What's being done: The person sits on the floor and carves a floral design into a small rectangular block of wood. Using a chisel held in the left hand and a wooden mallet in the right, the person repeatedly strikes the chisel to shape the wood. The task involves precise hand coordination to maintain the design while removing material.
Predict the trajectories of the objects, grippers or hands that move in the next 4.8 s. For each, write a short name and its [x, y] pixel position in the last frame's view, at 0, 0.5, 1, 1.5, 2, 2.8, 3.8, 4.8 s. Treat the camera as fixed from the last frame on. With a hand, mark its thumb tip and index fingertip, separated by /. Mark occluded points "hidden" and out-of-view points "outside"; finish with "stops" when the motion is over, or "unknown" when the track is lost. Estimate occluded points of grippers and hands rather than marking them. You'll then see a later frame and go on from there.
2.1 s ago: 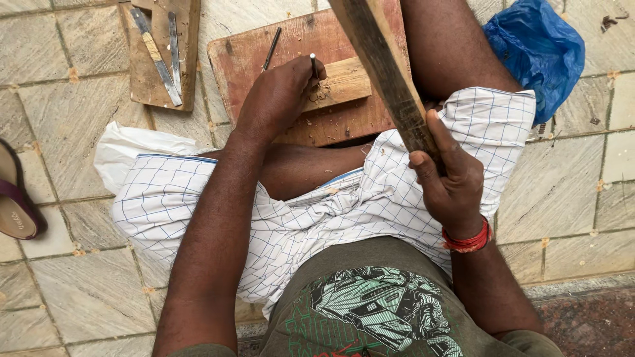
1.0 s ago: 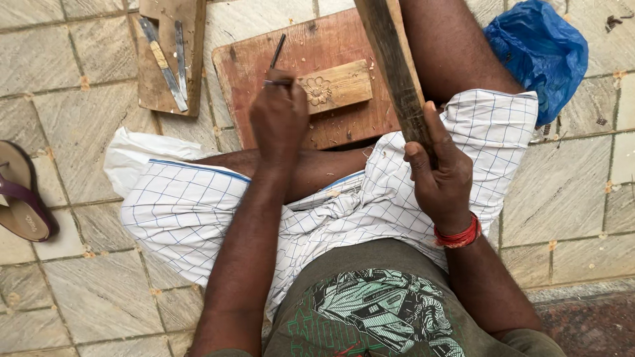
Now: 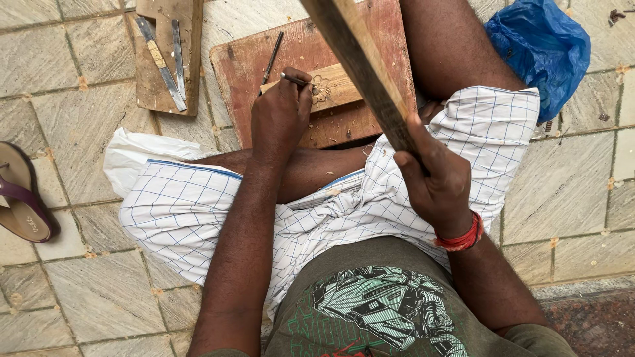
long wooden mallet stick: [362, 69] [303, 71] [385, 62] [378, 68] [312, 56] [357, 67] [386, 71] [410, 41]
thin dark metal chisel: [296, 80] [290, 87] [284, 94] [280, 91] [300, 88] [308, 69] [316, 69] [301, 64]
left hand: [308, 86]/[301, 80] [317, 97]/[309, 93] [301, 87]/[297, 90] [297, 86]/[296, 84] [313, 89]/[304, 88] [316, 86]/[308, 84] [313, 86]/[314, 81] [314, 77]/[311, 68]
right hand: [398, 157]/[416, 122] [371, 165]/[385, 146] [403, 144]/[422, 105] [401, 149]/[417, 108] [387, 158]/[407, 132] [396, 153]/[408, 112] [414, 155]/[431, 112] [427, 151]/[450, 103]

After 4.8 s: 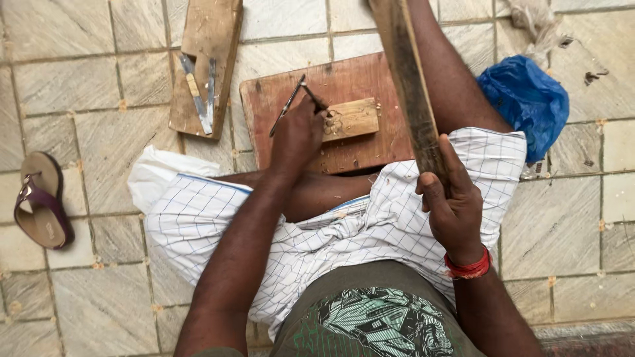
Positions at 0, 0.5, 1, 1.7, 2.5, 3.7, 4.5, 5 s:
long wooden mallet stick: [409, 84] [405, 91] [390, 92] [355, 83] [380, 92] [407, 88] [394, 77] [396, 80]
thin dark metal chisel: [315, 99] [319, 107] [320, 107] [324, 118] [302, 120] [253, 91] [264, 89] [270, 87]
left hand: [325, 110]/[323, 103] [325, 123]/[320, 115] [324, 123]/[318, 114] [327, 125]/[321, 121] [319, 116]/[319, 111] [268, 111]/[262, 109] [288, 111]/[277, 113] [287, 106]/[278, 108]
right hand: [424, 176]/[443, 136] [423, 177]/[442, 137] [415, 184]/[440, 143] [393, 168]/[408, 130] [406, 169]/[421, 131] [413, 141]/[427, 116] [397, 131]/[408, 110] [395, 137]/[408, 113]

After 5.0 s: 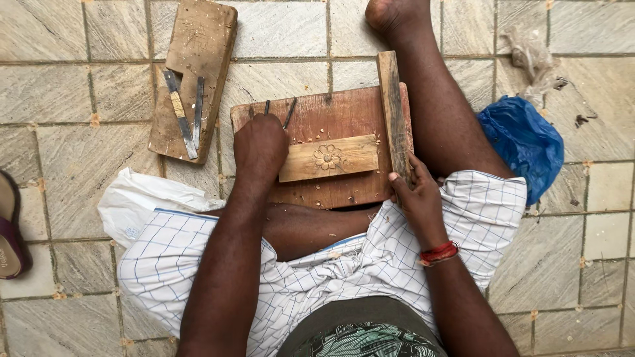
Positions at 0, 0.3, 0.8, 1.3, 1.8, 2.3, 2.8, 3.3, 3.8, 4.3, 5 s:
long wooden mallet stick: [395, 119] [397, 124] [397, 125] [438, 118] [449, 122] [408, 124] [441, 121] [425, 113] [403, 105] [439, 98] [424, 94]
thin dark metal chisel: [266, 114] [265, 120] [262, 131] stops
thin dark metal chisel: [289, 117] [275, 100] [345, 126] [364, 139] [365, 138] [366, 138] [366, 134] [364, 127] [361, 120] [357, 116] [347, 111]
left hand: [283, 133]/[272, 135] [282, 107]/[278, 109] [345, 128]/[352, 123] [355, 139]/[364, 139] [354, 139]/[361, 138] [358, 142]/[368, 141] [357, 139]/[365, 138] [356, 132]/[364, 130] [358, 126]/[361, 124] [355, 124]/[355, 121] [347, 118]/[346, 116]
right hand: [392, 176]/[404, 151] [396, 179]/[408, 156] [401, 179]/[401, 174] [430, 187]/[428, 177] [421, 196]/[454, 168] [403, 197]/[427, 163] [425, 187]/[455, 157] [426, 178]/[443, 147] [418, 174]/[433, 138] [442, 151]/[459, 115] [432, 135]/[440, 94]

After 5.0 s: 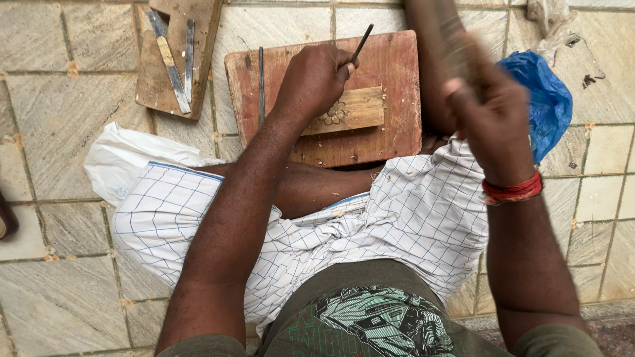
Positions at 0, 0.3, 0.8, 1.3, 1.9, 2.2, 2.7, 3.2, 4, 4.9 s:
long wooden mallet stick: [449, 35] [454, 28] [426, 23] [395, 28] [360, 23] [338, 44] [427, 55] [287, 47] [265, 49] [302, 45]
thin dark metal chisel: [353, 61] [347, 62] [334, 65] [331, 64] [318, 66] [309, 76] [293, 101] [295, 104] [295, 89] [310, 80]
left hand: [353, 69]/[352, 67] [348, 68]/[348, 66] [339, 64]/[337, 61] [332, 64]/[330, 61] [316, 67]/[312, 63] [307, 75]/[302, 77] [295, 99]/[289, 98] [301, 101]/[291, 100] [299, 87]/[292, 77] [315, 89]/[304, 72]
right hand: [454, 83]/[466, 35] [459, 67]/[474, 15] [442, 63]/[446, 17] [424, 73]/[420, 32] [410, 76]/[397, 40] [401, 94]/[390, 49] [438, 109]/[456, 57] [367, 112]/[366, 64] [316, 74]/[303, 42] [360, 69]/[347, 43]

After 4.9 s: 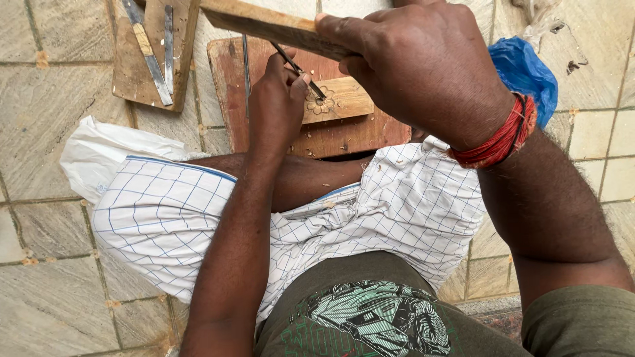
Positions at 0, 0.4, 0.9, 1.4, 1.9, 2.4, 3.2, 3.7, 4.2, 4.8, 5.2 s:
long wooden mallet stick: [288, 30] [327, 8] [398, 13] [378, 30] [446, 24] [404, 51] [413, 46] [441, 51] [454, 57] [433, 60] [452, 68]
thin dark metal chisel: [298, 68] [301, 58] [312, 53] [320, 57] [328, 55] [340, 62] [346, 62] [352, 66] [358, 72] [359, 78] [359, 86]
left hand: [303, 77]/[291, 60] [303, 70]/[298, 58] [316, 66]/[310, 56] [323, 66]/[318, 59] [324, 67]/[325, 59] [329, 72]/[334, 68] [364, 37]/[362, 39] [370, 41]/[370, 44] [377, 48]/[377, 58] [378, 57]/[380, 69] [380, 65]/[381, 85]
right hand: [350, 54]/[335, 27] [360, 32]/[353, 12] [404, 30]/[410, 29] [428, 39]/[428, 24] [449, 47]/[455, 3] [431, 100]/[441, 54] [440, 101]/[443, 65] [454, 100]/[468, 60] [452, 118]/[473, 80] [440, 128]/[460, 92] [434, 138]/[462, 102]

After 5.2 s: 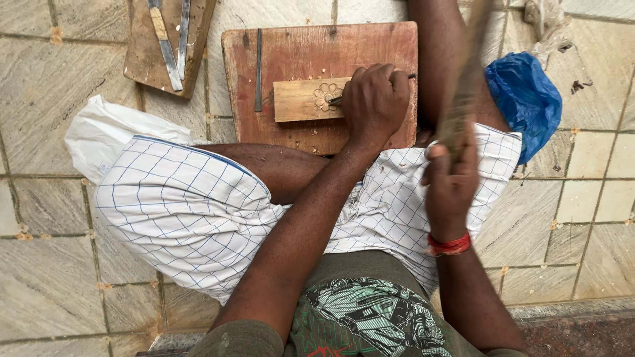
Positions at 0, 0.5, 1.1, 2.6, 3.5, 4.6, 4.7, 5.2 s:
long wooden mallet stick: [466, 79] [464, 82] [455, 100] [404, 91] [362, 23] [317, 29] [305, 13] [287, 54]
thin dark metal chisel: [372, 88] [373, 92] [367, 108] [297, 66] [318, 58] [305, 69] [297, 71] [289, 85]
left hand: [395, 69]/[393, 90] [397, 77]/[391, 101] [395, 102]/[382, 122] [306, 77]/[303, 58] [321, 63]/[319, 59] [306, 74]/[303, 74] [305, 75]/[300, 74] [303, 85]/[298, 89]
right hand: [443, 145]/[473, 113] [428, 159]/[457, 128] [406, 177]/[434, 150] [400, 172]/[419, 133] [400, 64]/[398, 26] [364, 57]/[352, 23] [357, 49]/[344, 10] [347, 86]/[324, 57]

